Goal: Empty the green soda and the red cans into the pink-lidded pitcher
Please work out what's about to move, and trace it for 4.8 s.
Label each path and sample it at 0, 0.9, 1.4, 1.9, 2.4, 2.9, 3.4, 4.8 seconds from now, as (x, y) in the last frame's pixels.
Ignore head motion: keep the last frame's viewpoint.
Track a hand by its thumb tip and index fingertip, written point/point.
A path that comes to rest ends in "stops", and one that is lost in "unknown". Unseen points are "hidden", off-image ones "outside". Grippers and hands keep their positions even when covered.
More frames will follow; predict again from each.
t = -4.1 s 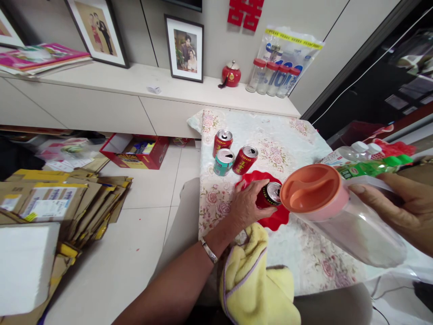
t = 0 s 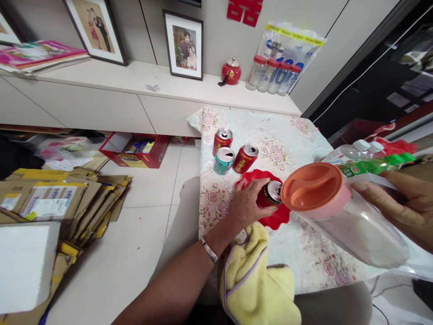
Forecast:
red can with black rim: (270, 194) (268, 195) (266, 195) (264, 195) (266, 194) (267, 193) (274, 202) (277, 221)
yellow towel: (256, 280) (256, 280) (256, 280) (256, 280) (256, 280) (253, 269) (328, 298) (372, 305)
left hand: (275, 209)/(271, 181) (271, 207)/(269, 181) (267, 205)/(267, 181) (266, 205)/(264, 181) (270, 206)/(267, 181) (270, 206)/(267, 181) (277, 216)/(279, 190) (286, 235)/(282, 206)

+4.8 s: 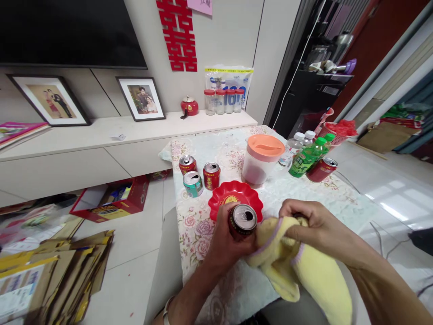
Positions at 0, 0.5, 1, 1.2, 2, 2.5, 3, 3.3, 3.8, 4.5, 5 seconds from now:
red can with black rim: (242, 223) (246, 213) (236, 203) (237, 203) (238, 208) (240, 209) (241, 210) (237, 217) (255, 243) (241, 235) (256, 253)
yellow towel: (298, 264) (270, 252) (256, 245) (254, 243) (253, 246) (256, 248) (259, 254) (251, 257) (274, 274) (255, 283) (282, 268)
left hand: (252, 233)/(242, 208) (255, 226)/(249, 199) (247, 215)/(237, 192) (248, 214)/(238, 192) (253, 218)/(238, 195) (243, 223)/(239, 197) (255, 225)/(236, 190) (248, 232)/(234, 195) (268, 274)/(249, 218) (255, 252)/(235, 212) (266, 288)/(246, 228)
right hand: (284, 230)/(285, 230) (271, 211)/(267, 213) (245, 210)/(240, 209) (251, 206)/(246, 203) (255, 208)/(249, 199) (241, 202)/(243, 205) (264, 214)/(259, 206) (249, 256)/(259, 227) (281, 241)/(270, 224) (258, 236)/(247, 230) (278, 237)/(266, 229)

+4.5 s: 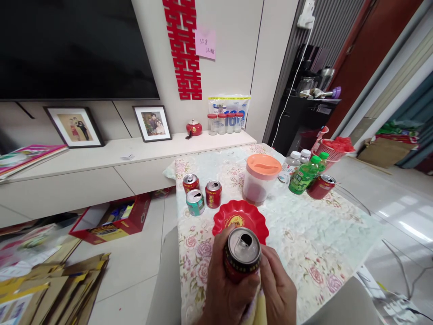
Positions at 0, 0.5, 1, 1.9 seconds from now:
red can with black rim: (242, 255) (258, 275) (251, 268) (245, 259)
yellow towel: (257, 309) (283, 290) (272, 310) (272, 286)
left hand: (256, 273)/(236, 231) (269, 313)/(247, 248) (264, 296)/(243, 239) (259, 286)/(242, 241)
right hand: (259, 256)/(248, 251) (278, 257)/(267, 248) (264, 250)/(249, 247) (267, 279)/(262, 257)

